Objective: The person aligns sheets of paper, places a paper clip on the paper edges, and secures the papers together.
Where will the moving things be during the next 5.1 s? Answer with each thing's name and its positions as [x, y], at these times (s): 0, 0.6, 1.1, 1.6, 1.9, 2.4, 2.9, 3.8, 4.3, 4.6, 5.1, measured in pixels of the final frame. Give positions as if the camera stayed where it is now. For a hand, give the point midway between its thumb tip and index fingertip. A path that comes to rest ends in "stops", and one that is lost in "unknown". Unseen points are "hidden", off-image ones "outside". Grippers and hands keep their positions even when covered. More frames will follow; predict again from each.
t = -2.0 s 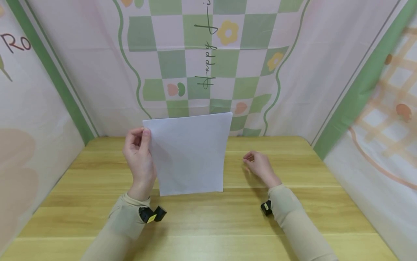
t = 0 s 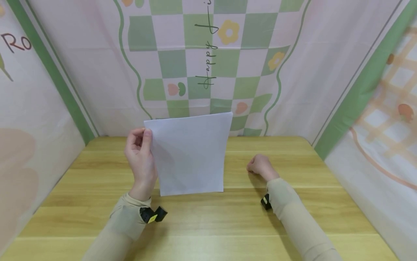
pink paper clip: hidden hidden hidden [250, 168] [250, 164] [249, 157] [248, 152] [246, 146] [244, 144] [243, 141] [239, 136]
left hand: [157, 129] [157, 130] [158, 130] [158, 130] [159, 130] [159, 130] [160, 130] [162, 129] [164, 130] stops
right hand: [257, 169] [258, 170] [258, 169] [260, 164] [260, 161] [258, 155] [257, 151] [255, 145] [253, 141] [252, 138] [249, 135]

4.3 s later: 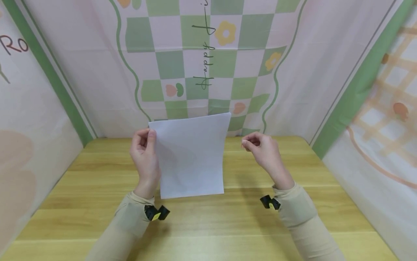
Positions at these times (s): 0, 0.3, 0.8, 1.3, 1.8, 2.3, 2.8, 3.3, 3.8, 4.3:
stack of white paper sheets: [192, 157] [192, 157] [193, 158] [196, 159] [200, 162] [203, 163] stops
pink paper clip: [242, 144] [241, 141] [237, 136] [232, 133] [228, 129] [220, 125] [212, 122] [206, 121] [201, 118] [196, 116]
left hand: [162, 131] [163, 130] [165, 131] [167, 130] [171, 130] [174, 130] [175, 130] stops
right hand: [251, 141] [250, 138] [247, 135] [241, 130] [237, 125] [230, 121] [221, 118] [215, 117] [211, 114] [206, 112]

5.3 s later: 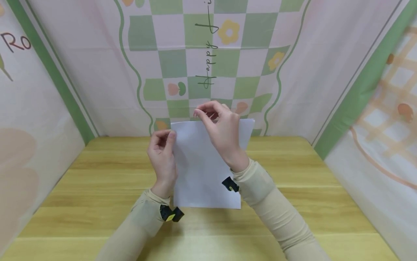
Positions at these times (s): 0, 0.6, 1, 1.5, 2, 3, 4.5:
stack of white paper sheets: [210, 165] [211, 164] [211, 165] [211, 165] [212, 166] [214, 170] [215, 171]
pink paper clip: [195, 115] [192, 116] [190, 118] [190, 119] [190, 120] [191, 122] [192, 125]
right hand: [205, 110] [202, 111] [201, 113] [201, 114] [200, 116] [200, 118] [200, 121]

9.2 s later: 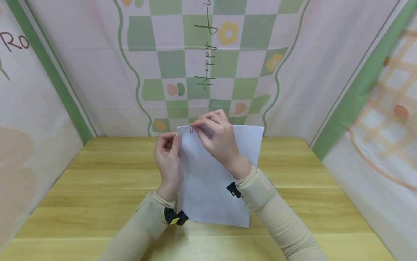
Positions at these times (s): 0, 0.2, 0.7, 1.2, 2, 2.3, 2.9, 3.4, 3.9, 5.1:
right hand: [201, 126] [201, 127] [201, 127] [207, 125] [227, 126] [236, 123] [247, 121] [253, 122] [258, 124] [245, 148]

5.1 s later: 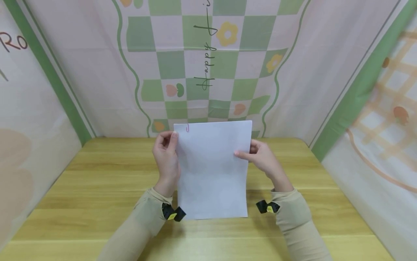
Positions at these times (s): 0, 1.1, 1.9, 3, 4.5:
left hand: [185, 133] [187, 134] [192, 150] stops

